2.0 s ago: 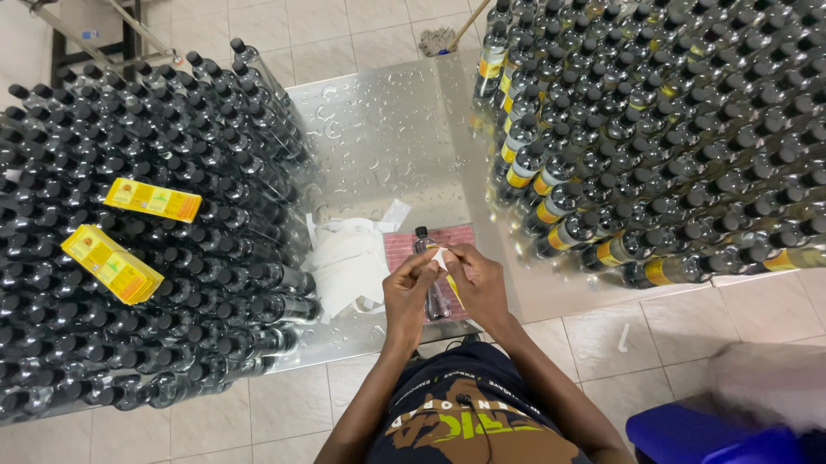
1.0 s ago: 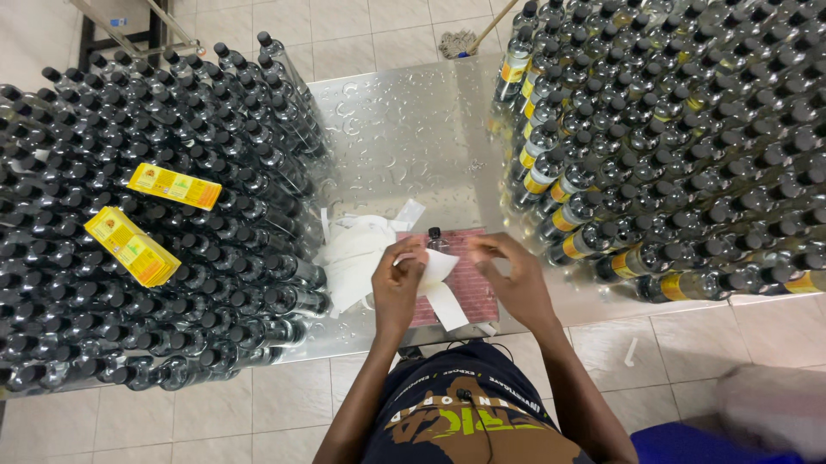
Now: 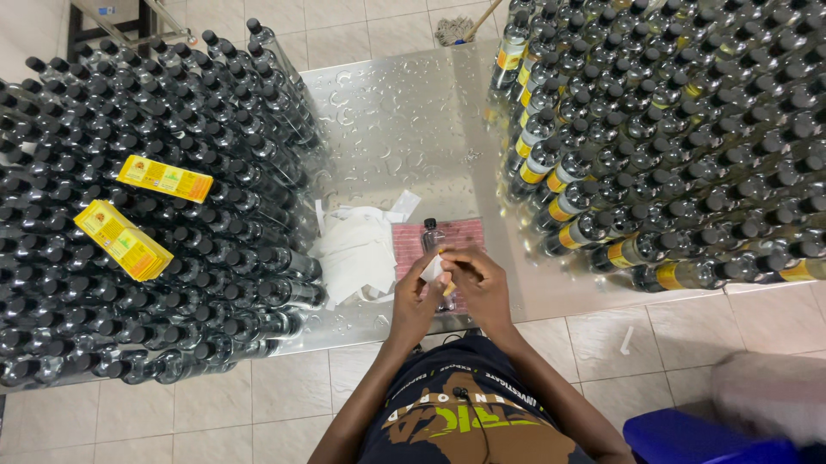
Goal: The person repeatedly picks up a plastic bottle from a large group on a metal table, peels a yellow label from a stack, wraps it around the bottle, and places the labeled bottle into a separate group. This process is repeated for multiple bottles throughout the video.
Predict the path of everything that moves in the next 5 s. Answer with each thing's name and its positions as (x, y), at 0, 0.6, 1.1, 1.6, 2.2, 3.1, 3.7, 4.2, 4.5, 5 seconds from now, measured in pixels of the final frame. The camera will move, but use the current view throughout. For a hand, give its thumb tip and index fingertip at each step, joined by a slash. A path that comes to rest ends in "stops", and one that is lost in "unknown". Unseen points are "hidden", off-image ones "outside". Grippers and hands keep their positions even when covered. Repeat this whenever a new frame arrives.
clear plastic bottle with black cap: (436, 264) (436, 264) (436, 264) (436, 264) (436, 264) (436, 264) (436, 264) (436, 264) (437, 263) (429, 249)
yellow label: (439, 271) (435, 279) (471, 236) (413, 264) (438, 271) (441, 263) (441, 263) (440, 263) (436, 264) (427, 249)
white label backing paper: (432, 269) (413, 268) (352, 255) (353, 262) hidden hidden hidden hidden hidden hidden
left hand: (446, 277)/(442, 249) (391, 255)/(402, 253) (327, 265)/(331, 265) (403, 266)/(406, 262) (423, 275)/(421, 279) (428, 265)/(420, 267) (427, 264)/(420, 267) (427, 265)/(421, 267) (427, 265)/(420, 270) (360, 269)/(384, 255)
right hand: (444, 261)/(440, 251) (443, 264)/(440, 256) (489, 237)/(483, 226) (445, 292)/(429, 292) (465, 279)/(460, 275) (450, 258)/(459, 258) (448, 257)/(458, 257) (447, 260)/(459, 259) (435, 276)/(480, 261) (444, 290)/(481, 247)

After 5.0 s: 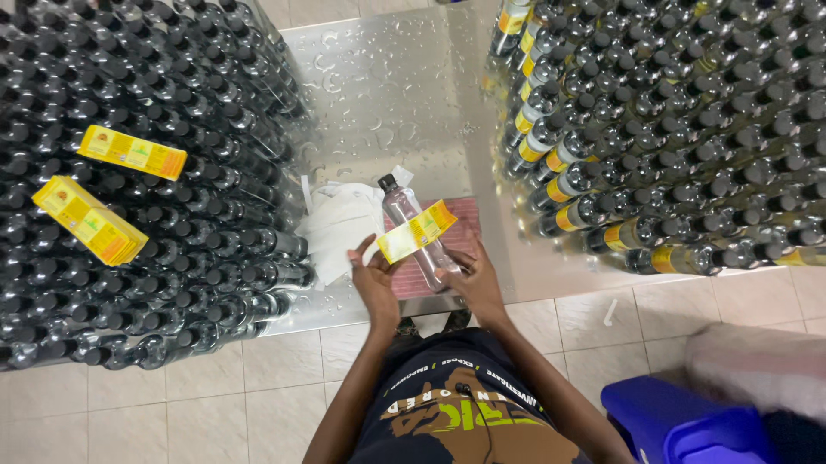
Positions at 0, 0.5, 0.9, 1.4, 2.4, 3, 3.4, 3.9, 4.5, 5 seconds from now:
clear plastic bottle with black cap: (418, 235) (407, 287) (440, 274) (430, 254) (405, 259) (383, 256) (394, 252) (433, 244) (476, 141) (518, 39)
yellow label: (417, 232) (409, 278) (452, 293) (441, 260) (419, 261) (394, 268) (403, 263) (430, 255) (476, 140) (515, 44)
left hand: (346, 253)/(372, 237) (352, 206)/(366, 219) (439, 214)/(441, 235) (413, 198)/(418, 227) (407, 264)/(367, 177) (351, 209)/(379, 214) (353, 204)/(383, 206) (440, 258)/(419, 210) (415, 242)/(370, 206) (284, 305)/(271, 287)
right hand: (434, 276)/(473, 229) (446, 282)/(427, 237) (447, 254)/(478, 174) (429, 271)/(478, 197) (417, 283)/(416, 270) (364, 317)/(400, 273) (388, 310)/(422, 251) (469, 243)/(474, 233) (480, 119)/(489, 107) (524, 10)/(534, 10)

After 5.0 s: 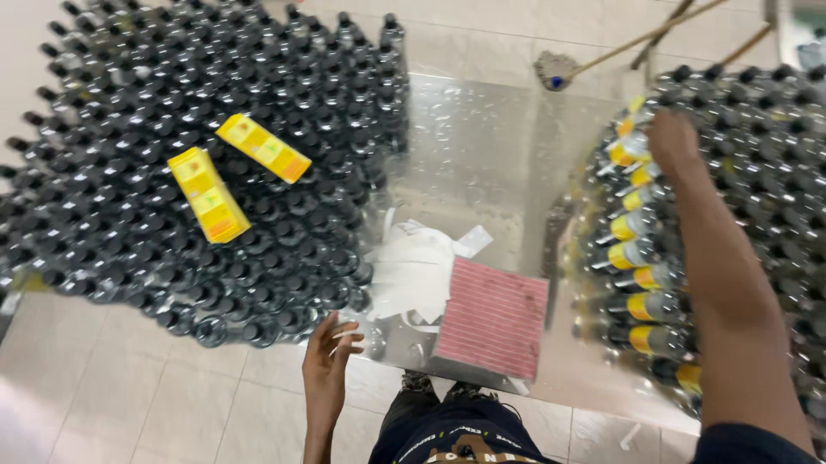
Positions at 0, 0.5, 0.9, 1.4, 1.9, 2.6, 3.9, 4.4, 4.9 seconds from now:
clear plastic bottle with black cap: (351, 268) (351, 268) (352, 265) (447, 268) (488, 316) stops
yellow label: hidden (262, 144) (264, 144) (260, 147) (392, 240) (527, 321) (526, 351) (497, 325) (533, 317)
white label backing paper: hidden hidden hidden hidden (392, 241) (531, 326) (531, 356) (499, 352) (522, 333)
left hand: (346, 337)/(336, 312) (290, 187)/(278, 162) (296, 184)/(297, 173) (272, 166)/(272, 158) (351, 243)/(340, 227) (499, 321)/(498, 302) (510, 328)/(516, 314) (490, 307)/(483, 279) (475, 312)/(479, 294)
right hand: (644, 126)/(654, 128) (416, 264)/(411, 223) (352, 282)/(350, 254) (438, 274)/(457, 267) (473, 311)/(495, 315) (513, 336)/(531, 309) (548, 333)/(549, 326) (568, 347)/(568, 324) (557, 322)/(548, 313)

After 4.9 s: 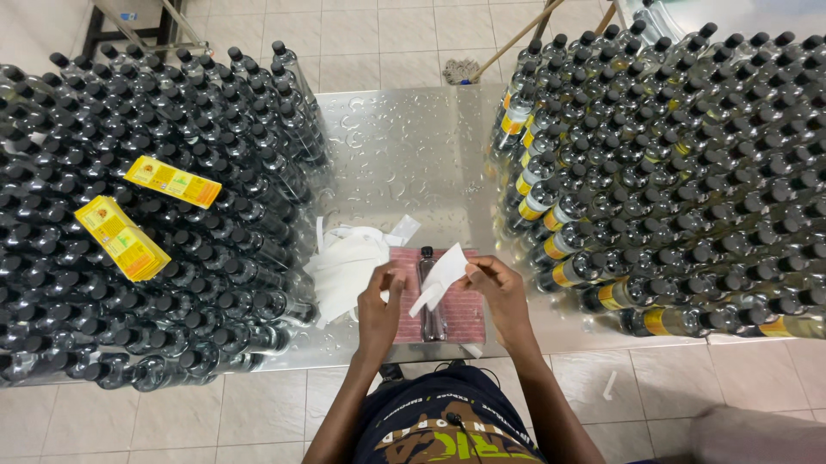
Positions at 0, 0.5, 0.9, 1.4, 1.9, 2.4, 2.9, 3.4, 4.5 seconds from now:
yellow label: (447, 268) (449, 275) (452, 291) (451, 259) (474, 246) (404, 290) (415, 301) (441, 299) (435, 295)
white label backing paper: (436, 282) (444, 278) (443, 284) (389, 266) (350, 277) (347, 273) hidden hidden hidden
left hand: (400, 280)/(401, 264) (450, 290)/(449, 262) (434, 278)/(442, 270) (354, 273)/(359, 271) (330, 300)/(325, 308) (390, 285)/(414, 291) (411, 296)/(414, 300) (424, 296)/(423, 299) (419, 292)/(413, 296)
right hand: (469, 268)/(462, 265) (456, 279)/(455, 269) (452, 283)/(448, 276) (484, 267)/(482, 263) (491, 252)/(488, 242) (433, 317)/(416, 317) (480, 300)/(477, 284) (443, 294)/(451, 299) (442, 288)/(451, 291)

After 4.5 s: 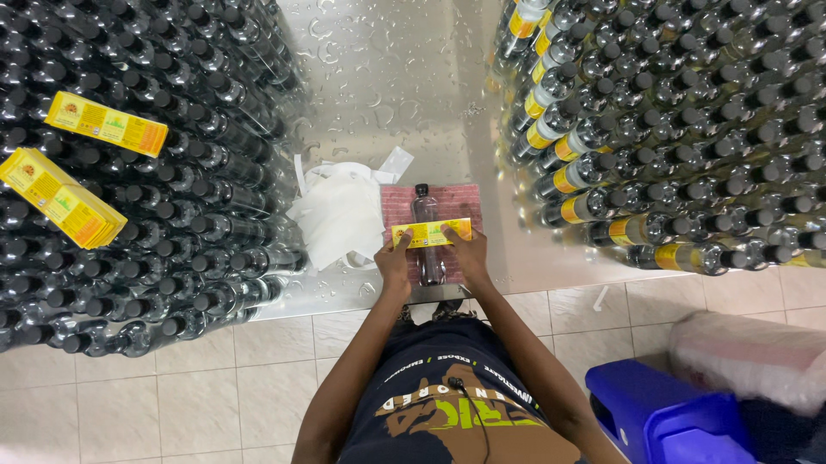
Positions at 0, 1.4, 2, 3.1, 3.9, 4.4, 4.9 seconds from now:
clear plastic bottle with black cap: (427, 236) (426, 236) (401, 259) (437, 238) (452, 265) (417, 228) (444, 215)
yellow label: (431, 233) (430, 232) (406, 257) (443, 240) (458, 251) (425, 232) (446, 218)
left hand: (413, 231)/(408, 235) (415, 229)/(407, 232) (336, 198)/(371, 169) (448, 193)/(447, 206) (374, 175)/(412, 175) (391, 177)/(412, 185) (428, 198)/(438, 178)
right hand: (438, 227)/(448, 229) (415, 270)/(470, 232) (443, 289)/(440, 232) (434, 258)/(482, 175) (478, 323)/(431, 301) (417, 273)/(448, 231) (429, 277)/(444, 235)

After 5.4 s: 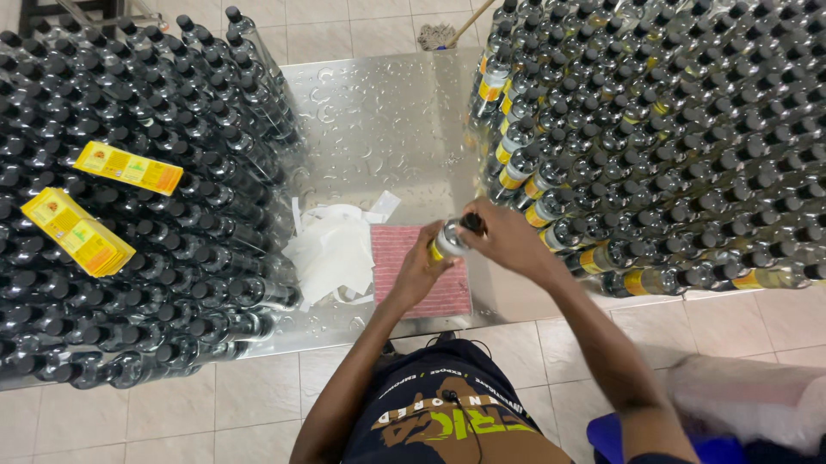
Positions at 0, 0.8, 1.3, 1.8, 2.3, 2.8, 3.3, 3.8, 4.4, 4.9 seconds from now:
clear plastic bottle with black cap: (449, 241) (498, 108) stops
yellow label: (440, 247) (495, 112) stops
clear plastic bottle with black cap: (275, 293) (275, 293) (275, 293) (286, 291) (422, 264) stops
yellow label: hidden (118, 169) (123, 168) (114, 172) (285, 231) (373, 241) (421, 247) (419, 255) (437, 260) (427, 263)
left hand: (461, 267)/(443, 226) (183, 284)/(172, 266) (192, 197)/(171, 174) (139, 192)/(139, 179) (277, 241)/(263, 227) (358, 253)/(348, 236) (408, 258)/(403, 249) (411, 257)/(411, 251) stops
right hand: (461, 235)/(468, 219) (507, 86)/(517, 77) (299, 306)/(286, 263) (268, 311)/(287, 289) (404, 277)/(429, 275) (436, 252)/(441, 236) (412, 260)/(420, 236) (416, 268)/(415, 244) (415, 267)/(426, 238) (417, 270)/(424, 242)

